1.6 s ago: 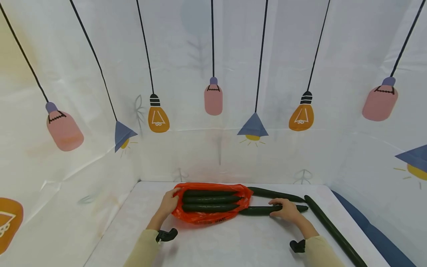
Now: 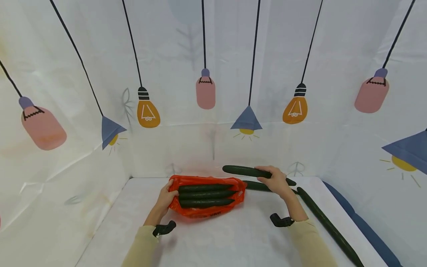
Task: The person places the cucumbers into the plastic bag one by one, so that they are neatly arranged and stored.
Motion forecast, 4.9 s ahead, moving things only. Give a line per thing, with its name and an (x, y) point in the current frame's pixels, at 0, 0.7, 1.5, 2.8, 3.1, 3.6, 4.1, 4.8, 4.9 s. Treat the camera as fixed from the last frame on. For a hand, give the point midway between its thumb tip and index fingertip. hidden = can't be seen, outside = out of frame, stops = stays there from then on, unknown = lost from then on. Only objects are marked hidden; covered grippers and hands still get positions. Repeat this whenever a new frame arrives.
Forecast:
dark green cucumber: (260, 174) (229, 171) (208, 180) (206, 186) (207, 186) stops
right hand: (259, 175) (228, 172) (206, 181) (204, 187) (205, 187) (205, 189) stops

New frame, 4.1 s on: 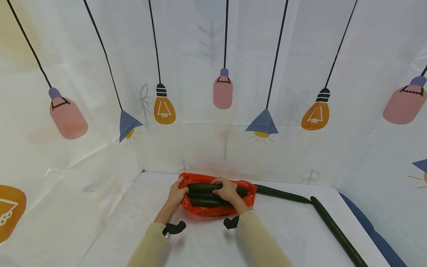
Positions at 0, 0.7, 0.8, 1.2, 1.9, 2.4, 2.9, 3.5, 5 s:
right hand: (211, 189) (212, 191) (212, 191) (212, 190) (214, 190) (217, 192) (235, 188) (270, 187) (280, 189)

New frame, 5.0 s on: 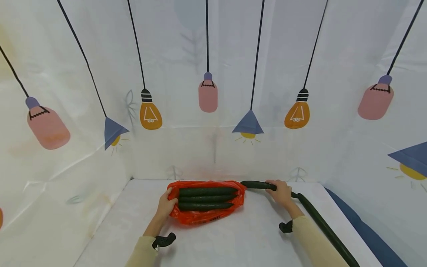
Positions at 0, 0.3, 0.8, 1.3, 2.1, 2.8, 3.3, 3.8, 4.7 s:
dark green cucumber with pointed tip: (270, 187) (271, 180) (267, 173) (244, 176) (212, 187) (208, 194) (206, 196) (205, 197) (206, 199)
right hand: (268, 187) (271, 181) (265, 174) (242, 178) (211, 187) (206, 195) (201, 195) (201, 197) (200, 200)

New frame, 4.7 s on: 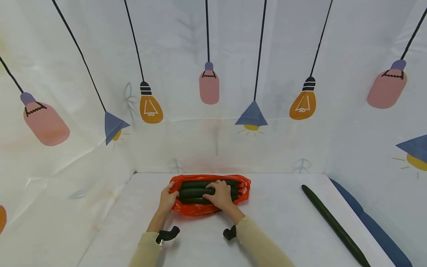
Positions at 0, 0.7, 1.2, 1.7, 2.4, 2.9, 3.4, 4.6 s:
right hand: (203, 194) (204, 194) (207, 193) (225, 193) (268, 204) (306, 208) (331, 213) (334, 218)

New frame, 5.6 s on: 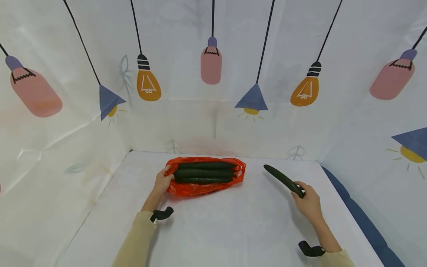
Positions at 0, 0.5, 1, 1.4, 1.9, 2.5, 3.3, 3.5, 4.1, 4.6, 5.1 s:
long dark green cucumber: (302, 194) (284, 184) (259, 169) (235, 163) (214, 162) (209, 162) (207, 163) (206, 164) stops
left hand: (171, 172) (170, 171) (170, 166) (171, 162) (171, 162) (172, 162) (171, 162) (171, 162) (171, 164) stops
right hand: (298, 191) (281, 182) (257, 169) (235, 163) (217, 161) (209, 160) (204, 162) (202, 163) (201, 166) (202, 167) (210, 166)

